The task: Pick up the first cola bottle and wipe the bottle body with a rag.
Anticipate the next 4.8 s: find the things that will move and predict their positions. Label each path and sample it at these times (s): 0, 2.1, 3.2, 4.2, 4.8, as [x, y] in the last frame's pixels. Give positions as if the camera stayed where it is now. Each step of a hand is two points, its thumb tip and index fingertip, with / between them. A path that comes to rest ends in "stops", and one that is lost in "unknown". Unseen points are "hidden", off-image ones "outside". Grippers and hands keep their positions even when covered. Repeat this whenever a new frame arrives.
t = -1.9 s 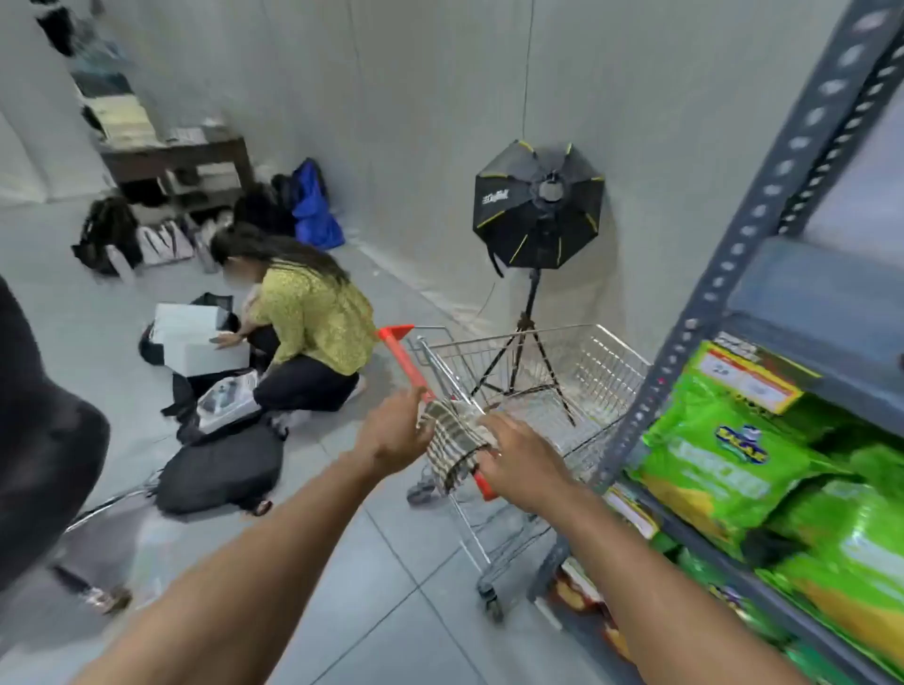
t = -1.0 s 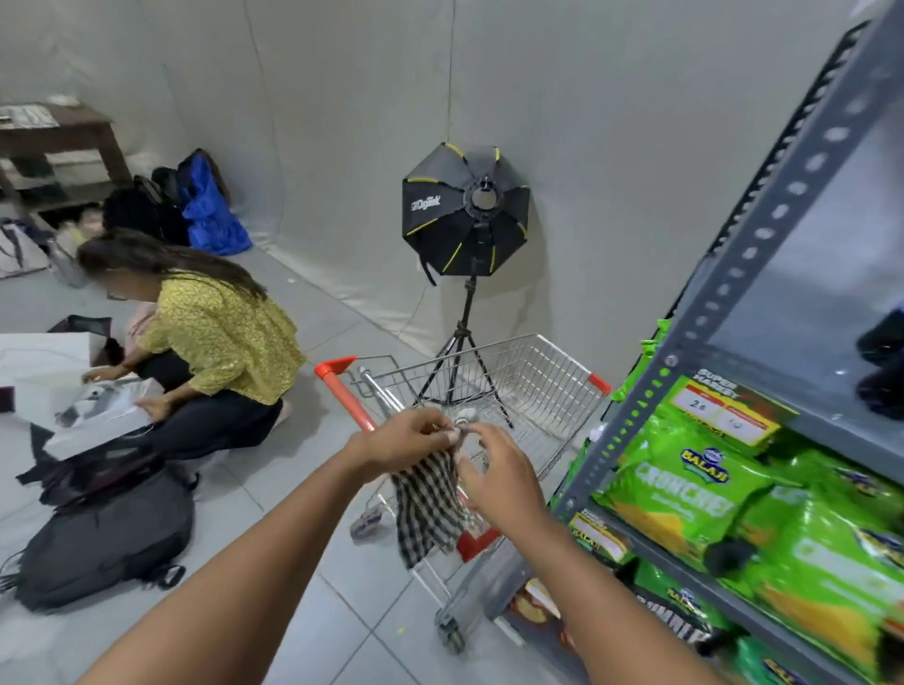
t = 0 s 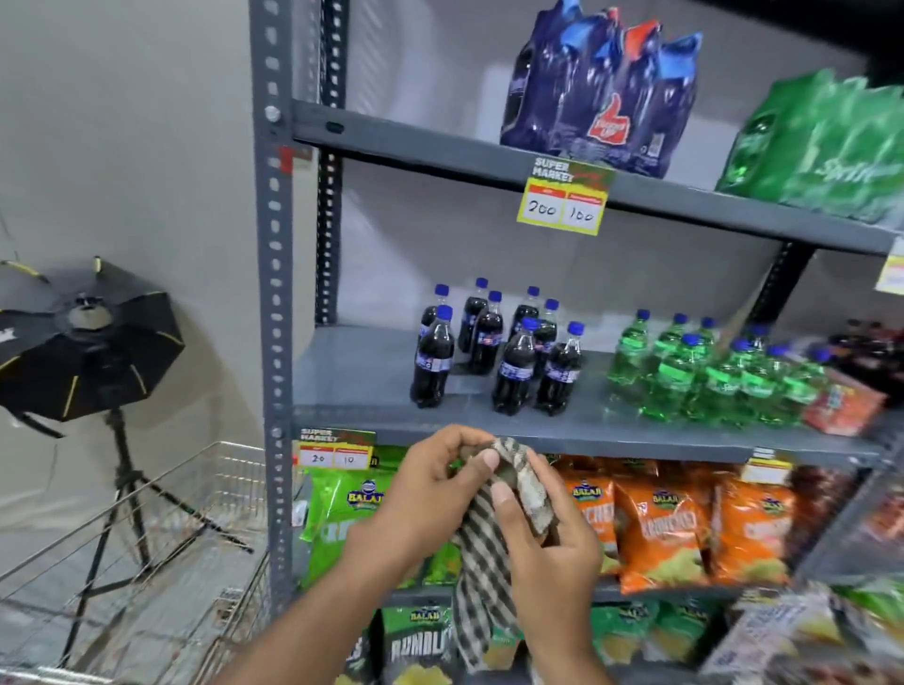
checkered rag: [490, 551] hidden [706, 388] [619, 408] [656, 411]
small cola bottle with blue cap: [516, 369] hidden [618, 360] stops

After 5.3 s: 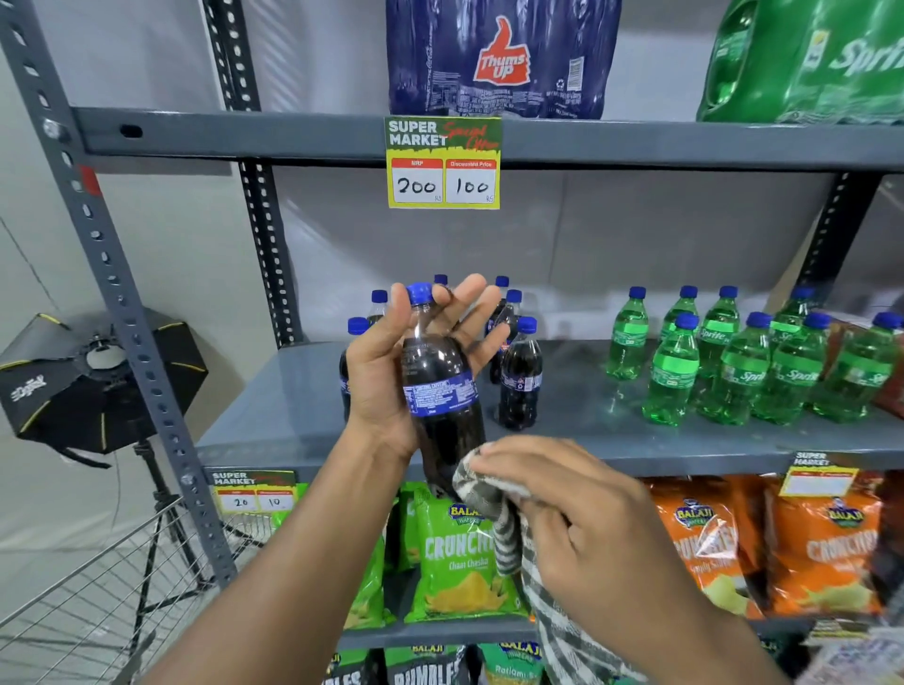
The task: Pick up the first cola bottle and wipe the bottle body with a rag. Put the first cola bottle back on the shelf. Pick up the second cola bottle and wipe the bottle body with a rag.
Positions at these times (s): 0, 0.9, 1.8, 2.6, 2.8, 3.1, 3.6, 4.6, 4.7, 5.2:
checkered rag: [525, 558] [500, 395] [540, 530] [564, 536] [567, 535] [576, 536] [614, 538] [627, 530] [632, 530] [698, 460]
small cola bottle with blue cap: [439, 393] [472, 392] [451, 377] [456, 382] [458, 381] [483, 395] stops
small cola bottle with blue cap: [520, 377] [520, 377] [520, 377] [520, 377] [520, 377] [520, 377] [546, 368] [615, 341] [618, 343] [650, 371]
left hand: [414, 285]/[455, 302] [460, 291]/[499, 297] [462, 310]/[480, 312] [457, 333]/[475, 330] [458, 327]/[474, 324] [523, 295]/[519, 267] [547, 331]/[521, 337] [558, 278]/[584, 293] [562, 272]/[592, 290] [604, 272]/[626, 307]
right hand: [537, 496]/[473, 461] [538, 381]/[478, 357] [567, 526]/[509, 493] [604, 525]/[538, 498] [605, 525]/[541, 499] [614, 522]/[551, 496] [649, 539]/[584, 504] [672, 535]/[601, 497] [680, 527]/[606, 494] [700, 362]/[677, 317]

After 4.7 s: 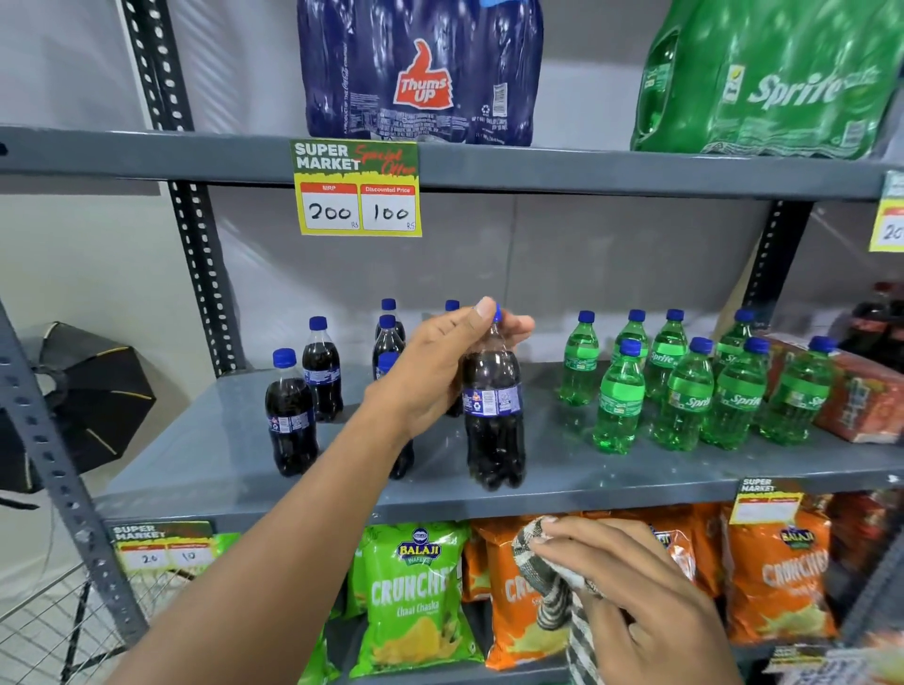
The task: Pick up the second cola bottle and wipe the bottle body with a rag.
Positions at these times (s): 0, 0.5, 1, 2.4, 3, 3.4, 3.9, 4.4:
checkered rag: [557, 590] [613, 518] [634, 481] [505, 556] [469, 510] [527, 526] [489, 565] [473, 430]
small cola bottle with blue cap: [493, 403] [493, 439] [478, 413] [436, 413] [428, 414] [434, 435] [415, 409] [459, 433]
left hand: [490, 302]/[521, 321] [520, 306]/[547, 342] [494, 306]/[526, 341] [432, 276]/[476, 312] [417, 273]/[461, 310] [431, 290]/[473, 326] [392, 272]/[439, 308] [469, 294]/[506, 329]
right hand: [608, 583]/[529, 550] [615, 405]/[587, 358] [510, 509]/[468, 497] [551, 512]/[466, 468] [514, 517]/[448, 475] [530, 415]/[490, 370] [511, 497]/[448, 460] [524, 412]/[467, 372]

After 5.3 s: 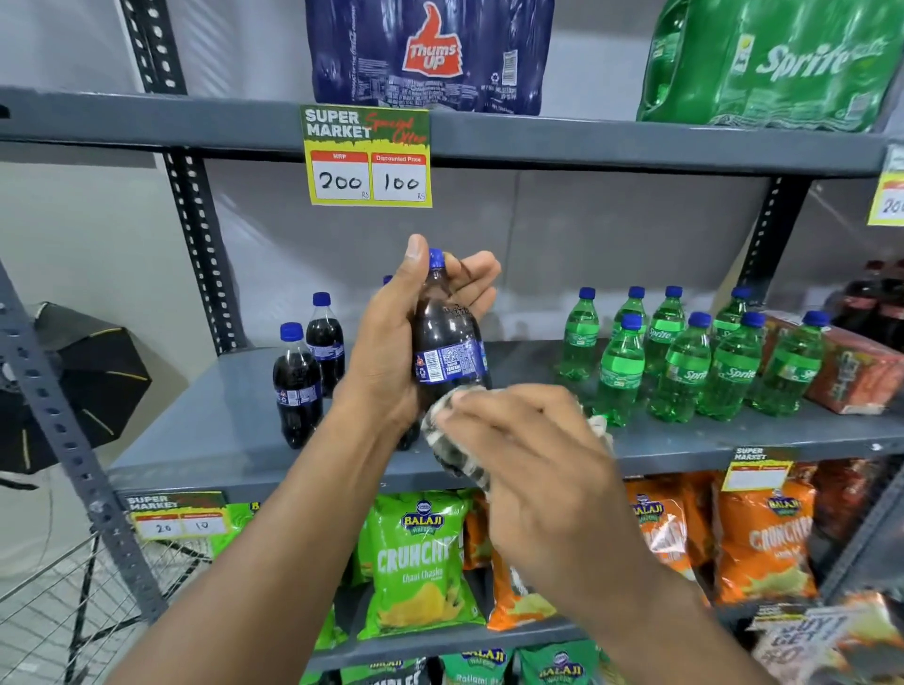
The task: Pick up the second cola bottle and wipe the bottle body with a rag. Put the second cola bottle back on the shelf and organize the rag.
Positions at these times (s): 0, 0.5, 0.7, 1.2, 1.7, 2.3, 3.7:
checkered rag: [455, 441] [585, 468] [627, 482] [648, 523] [626, 516] [609, 519] outside
small cola bottle with blue cap: [448, 362] [466, 359] [473, 364] [486, 390] [481, 390] [494, 406] hidden
left hand: [420, 241]/[464, 272] [467, 251]/[495, 287] [494, 291]/[508, 310] [494, 323]/[514, 329] [498, 334]/[496, 344] [525, 328]/[516, 296] outside
right hand: [501, 437]/[454, 406] [589, 389]/[567, 346] [629, 407]/[615, 362] [642, 452]/[630, 408] [620, 452]/[606, 412] [599, 456]/[589, 415] outside

